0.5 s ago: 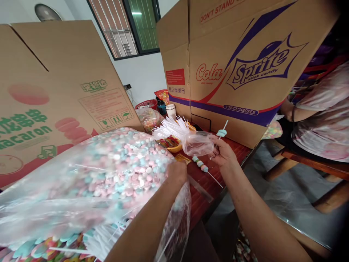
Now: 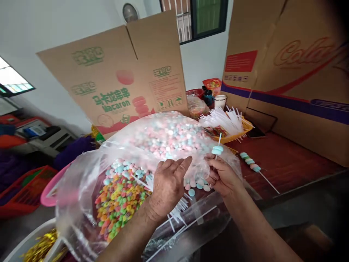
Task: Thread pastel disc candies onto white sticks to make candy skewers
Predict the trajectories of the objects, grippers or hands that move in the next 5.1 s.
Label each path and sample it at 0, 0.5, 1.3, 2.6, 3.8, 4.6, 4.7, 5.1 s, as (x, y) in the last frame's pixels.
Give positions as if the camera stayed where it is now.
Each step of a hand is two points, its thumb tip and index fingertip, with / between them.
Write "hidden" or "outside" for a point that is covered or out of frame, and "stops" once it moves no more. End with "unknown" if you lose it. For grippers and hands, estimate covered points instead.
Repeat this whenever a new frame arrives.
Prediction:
white stick skewer with blue candies: (217, 151) (189, 169) (142, 198) (158, 179) (158, 190) (164, 189) (167, 192) (159, 193)
small clear plastic bag: (197, 167) (133, 195) (132, 207) (148, 196) (145, 204) (94, 217) (90, 218) (61, 225)
left hand: (180, 172)/(190, 161) (125, 202)/(127, 191) (126, 229)/(122, 216) (143, 226)/(145, 230) (130, 235)/(138, 224) unknown

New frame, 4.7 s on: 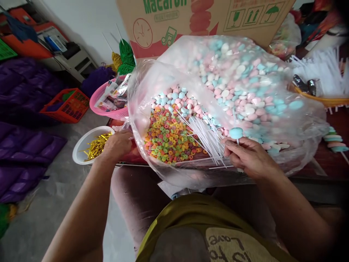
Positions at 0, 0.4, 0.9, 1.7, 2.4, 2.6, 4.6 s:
white stick skewer with blue candies: (236, 133) (211, 134) (229, 136) (219, 139) (217, 152) (221, 147) (210, 157)
small clear plastic bag: (149, 135) (125, 134) stops
right hand: (224, 141)/(229, 150) (209, 139)/(209, 147) (227, 145)/(228, 152) (221, 145)/(218, 152) (225, 157)/(231, 169) (225, 154)/(230, 164) (217, 163)/(222, 173)

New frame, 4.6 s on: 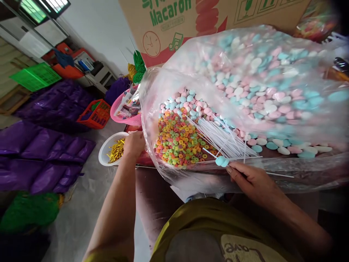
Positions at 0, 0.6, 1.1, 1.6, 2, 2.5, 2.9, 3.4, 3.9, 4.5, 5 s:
white stick skewer with blue candies: (222, 162) (222, 159) (220, 159) (218, 159) (217, 161) (208, 166) (207, 169) (221, 160) (211, 163) (211, 166) (210, 166)
yellow-green ring candy: hidden hidden hidden hidden hidden (183, 154) (192, 159) (218, 156) (207, 159) (206, 163) (206, 163)
orange ring candy: hidden hidden hidden hidden hidden hidden hidden hidden hidden (192, 152) (205, 161)
left hand: (138, 135)/(139, 137) (189, 164)/(190, 159) (175, 149)/(178, 151) (132, 129)/(134, 128) (182, 156)/(181, 158) (185, 156)/(182, 156) (194, 161)/(189, 154) (189, 153)/(190, 149) (186, 151)/(185, 151) (191, 152)/(188, 153) (199, 157)/(196, 152)
right hand: (230, 169)/(236, 180) (227, 167)/(229, 176) unknown

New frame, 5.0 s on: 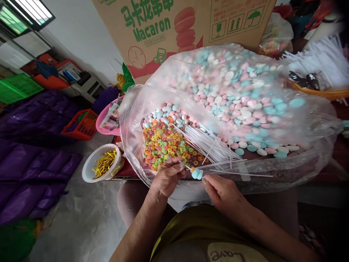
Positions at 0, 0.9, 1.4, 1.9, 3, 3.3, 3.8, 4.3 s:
white stick skewer with blue candies: (197, 174) (237, 139) (224, 149) hidden (213, 182) (208, 183) (211, 184) (205, 182)
yellow-green ring candy: (194, 171) (232, 138) (220, 145) hidden (208, 177) (204, 177) (206, 179) (201, 176)
orange ring candy: (192, 170) (230, 137) (218, 143) hidden (206, 175) (202, 175) (204, 177) (200, 175)
pale pink disc candy: hidden hidden (216, 157) (207, 161) (190, 160) (188, 160) (193, 165) (195, 168)
left hand: (186, 166)/(184, 160) (209, 167)/(205, 171) (221, 160)/(223, 164) (211, 161)/(206, 158) (193, 162)/(190, 157) (190, 166)/(188, 157) (191, 172)/(195, 161) (195, 175)/(198, 166)
right hand: (205, 181)/(207, 191) (244, 140)/(241, 140) (231, 156)/(230, 159) (239, 147)/(239, 148) (216, 190)/(224, 211) (211, 189)/(220, 205) (213, 192)/(221, 204) (211, 191)/(215, 202)

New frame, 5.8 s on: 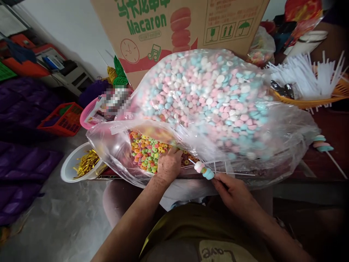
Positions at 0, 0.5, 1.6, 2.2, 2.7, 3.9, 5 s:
white stick skewer with blue candies: (208, 174) (200, 176) (201, 175) (200, 174) (201, 158) (268, 146) (213, 150)
yellow-green ring candy: (204, 170) (195, 173) (196, 172) (196, 171) (198, 155) (262, 143) (212, 145)
pale pink disc candy: (199, 167) (190, 170) (192, 167) (192, 166) (194, 151) (253, 140) (210, 138)
orange ring candy: hidden (178, 163) (187, 164) (189, 162) (190, 148) (245, 136) (209, 131)
left hand: (180, 156)/(181, 157) (178, 162)/(176, 161) (186, 161)/(185, 161) (187, 158)/(186, 156) (182, 146)/(182, 149) unknown
right hand: (213, 180)/(215, 189) (205, 182)/(209, 192) (206, 182)/(207, 190) (207, 183)/(207, 192) (208, 167)/(208, 175) (271, 151)/(271, 158) (203, 161)/(202, 160)

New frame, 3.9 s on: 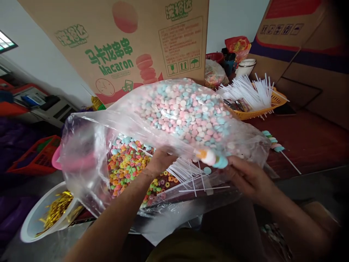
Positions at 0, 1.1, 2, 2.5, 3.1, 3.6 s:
white stick skewer with blue candies: (220, 162) (182, 171) (179, 206) (176, 204) (171, 203) (170, 201)
yellow-green ring candy: (216, 159) (180, 166) (175, 201) (173, 199) (169, 198) (167, 196)
pale pink disc candy: (209, 157) (177, 160) (170, 197) (168, 194) (165, 194) (163, 192)
orange ring candy: (203, 154) (175, 153) (164, 192) (162, 189) (162, 188) (160, 186)
pink disc candy: hidden (171, 184) (157, 186) (155, 183) (159, 184) (157, 182)
right hand: (223, 166)/(225, 173) (173, 185)/(174, 183) (183, 216)/(187, 226) (181, 216)/(181, 221) (175, 213)/(180, 225) (174, 210)/(177, 220)

